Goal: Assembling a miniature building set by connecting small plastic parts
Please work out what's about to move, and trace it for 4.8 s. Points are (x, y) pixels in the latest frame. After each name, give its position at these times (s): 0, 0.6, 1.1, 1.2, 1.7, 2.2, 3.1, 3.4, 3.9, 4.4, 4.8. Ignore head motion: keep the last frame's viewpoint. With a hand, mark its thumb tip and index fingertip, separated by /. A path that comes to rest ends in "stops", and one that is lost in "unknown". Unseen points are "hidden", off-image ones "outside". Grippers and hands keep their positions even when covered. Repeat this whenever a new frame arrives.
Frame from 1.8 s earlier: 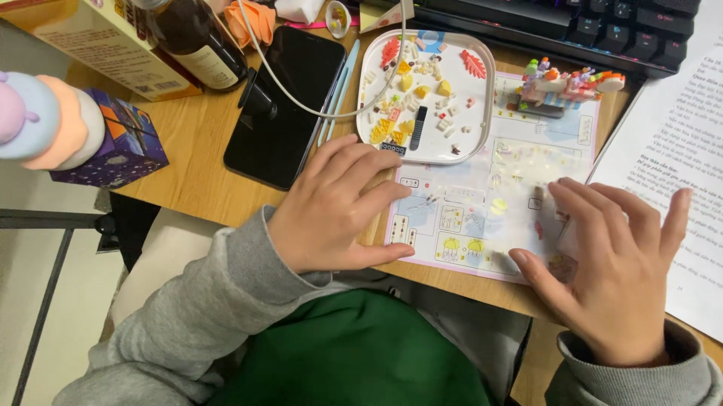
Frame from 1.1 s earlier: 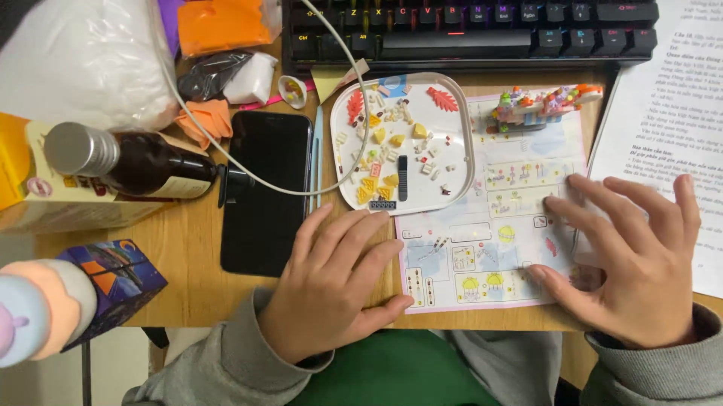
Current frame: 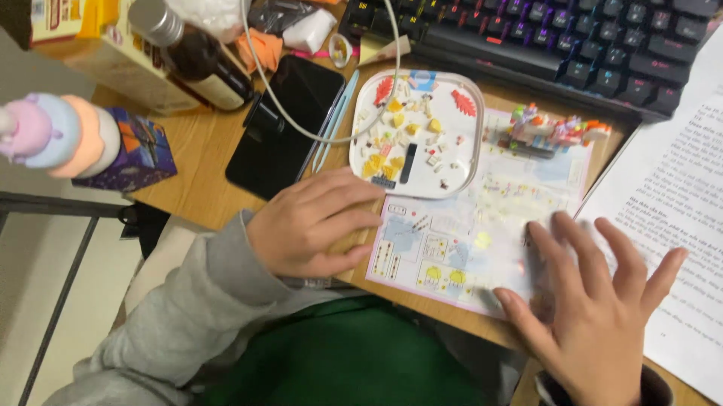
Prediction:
left hand: (375, 245)/(380, 219) (355, 236)/(371, 227) (336, 208)/(352, 206) (341, 201)/(352, 198) (373, 138)/(375, 127) (387, 91)/(377, 78) (392, 111)/(381, 113) (368, 96)/(383, 116) (354, 88)/(380, 109) (340, 86)/(355, 116) (356, 90)/(355, 115)
right hand: (501, 293)/(548, 228) (499, 285)/(541, 228) (505, 287)/(540, 235) (511, 277)/(539, 234) unknown

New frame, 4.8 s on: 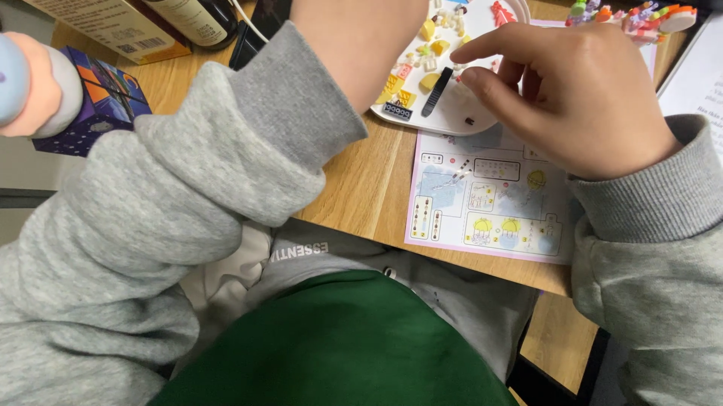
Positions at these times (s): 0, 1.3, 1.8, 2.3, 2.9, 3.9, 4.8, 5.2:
small brown and cream brick stack: hidden hidden (472, 54) (468, 62) (469, 64) (463, 72) stops
right hand: (477, 70)/(463, 59) (482, 40)/(483, 65) (482, 54)/(467, 65) (479, 62)/(474, 77) (476, 62)/(465, 76) (466, 70)/(465, 76) (472, 76)/(463, 79) (469, 68)/(462, 80)

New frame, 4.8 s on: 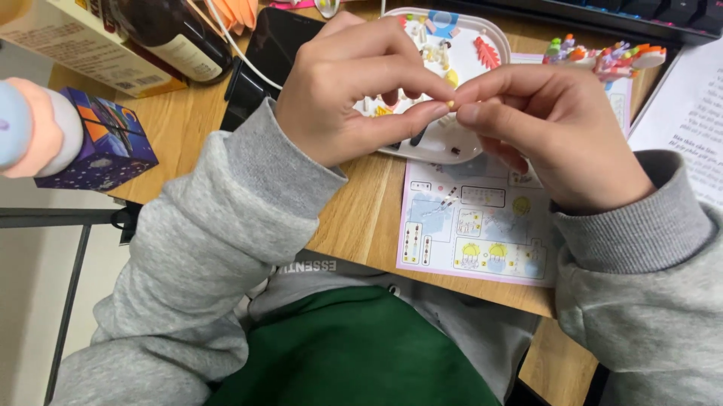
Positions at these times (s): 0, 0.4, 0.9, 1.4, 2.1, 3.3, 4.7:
small brown and cream brick stack: (451, 105) (449, 104) (451, 99) (452, 104) (456, 102) (459, 84) (435, 103)
left hand: (452, 101)/(451, 96) (449, 102)/(447, 99) (451, 101)/(449, 90) (454, 97)/(455, 94) (448, 94)/(454, 85) (409, 66)/(401, 32) (431, 105)/(437, 87)
right hand: (462, 108)/(454, 110) (459, 100)/(453, 110) (461, 100)/(459, 106) (461, 103)/(454, 109) (468, 103)/(457, 101) (467, 82)/(469, 91) (442, 103)/(443, 102)

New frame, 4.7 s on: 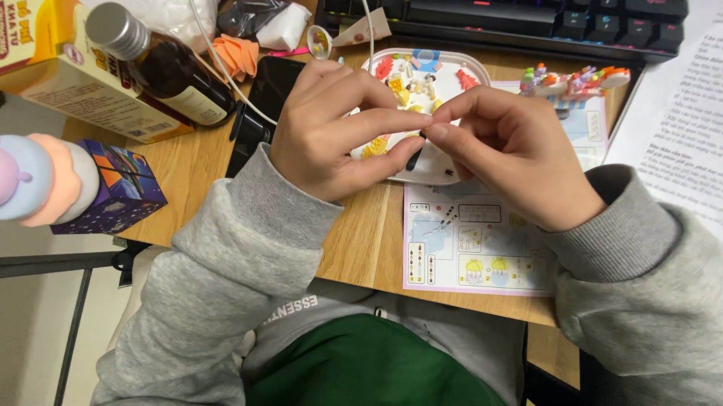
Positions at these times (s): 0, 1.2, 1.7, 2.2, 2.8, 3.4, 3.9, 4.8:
small brown and cream brick stack: (425, 132) (405, 108) (407, 115) (406, 121) (403, 118) (409, 133) (395, 125) (363, 98)
left hand: (421, 134)/(426, 118) (407, 103)/(396, 104) (403, 107)/(401, 111) (408, 113)/(394, 117) (406, 120)/(395, 110) (413, 135)/(392, 131) (395, 119)/(393, 117) (359, 102)/(359, 95)
right hand: (431, 131)/(432, 130) (447, 122)/(437, 119) (441, 131)/(432, 125) (440, 132)/(434, 126) (438, 138)/(432, 126) (447, 134)/(443, 127) (439, 142)/(435, 130) (410, 141)/(390, 131)

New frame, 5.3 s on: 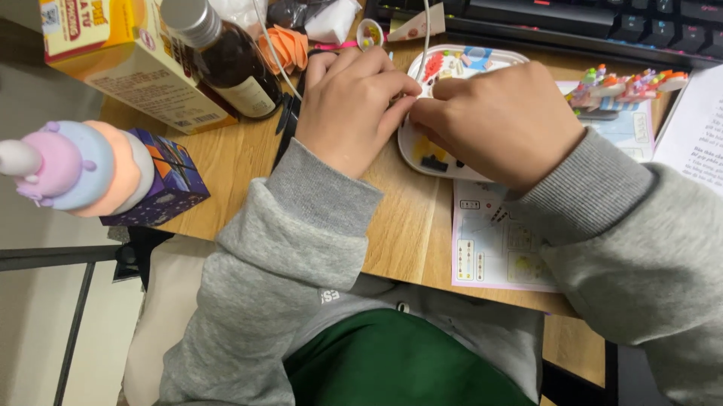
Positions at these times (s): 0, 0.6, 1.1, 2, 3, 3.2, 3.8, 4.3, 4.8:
small brown and cream brick stack: (417, 96) (449, 115) (471, 103) (434, 60) (442, 68) (443, 73) (466, 79) (475, 75) outside
tiny brown round piece: (443, 113) (478, 103) (473, 102) hidden hidden hidden hidden hidden hidden
tiny cream round piece: hidden hidden hidden hidden hidden (444, 127) (487, 64) (480, 75) hidden
left hand: (411, 100)/(413, 94) (446, 110)/(446, 108) (471, 98)/(466, 93) (428, 61)/(427, 67) (437, 68)/(440, 70) (438, 75)/(439, 71) (461, 90)/(464, 71) (468, 76)/(478, 62) (544, 10)/outside
right hand: (435, 112)/(448, 121) (480, 106)/(494, 99) (479, 105)/(481, 106) (456, 119)/(451, 111) (444, 134)/(461, 131) (444, 130)/(464, 125) (487, 71)/(494, 68) (484, 78)/(467, 80) (556, 10)/(549, 8)

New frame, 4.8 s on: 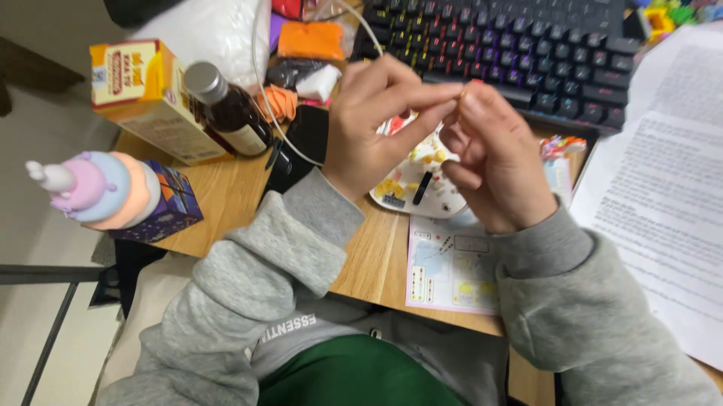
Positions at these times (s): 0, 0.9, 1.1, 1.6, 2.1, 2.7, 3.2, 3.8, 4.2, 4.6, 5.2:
small brown and cream brick stack: (460, 96) (438, 129) (436, 138) (432, 124) (348, 75) (364, 78) (376, 83) (389, 89) (419, 110) stops
left hand: (451, 102)/(455, 88) (429, 133)/(433, 125) (431, 139)/(434, 133) (423, 124)/(430, 121) (339, 82)/(353, 101) (355, 81)/(362, 86) (358, 89)/(365, 90) (384, 90)/(392, 90) (414, 119)/(406, 121) stops
right hand: (461, 101)/(458, 99) (444, 131)/(439, 139) (443, 135)/(436, 142) (436, 126)/(436, 130) (429, 153)/(415, 146) (409, 143)/(414, 138) (406, 135)/(423, 131) (423, 104)/(422, 107) (429, 104)/(427, 100) (428, 110)/(427, 105) (429, 114)/(425, 113)

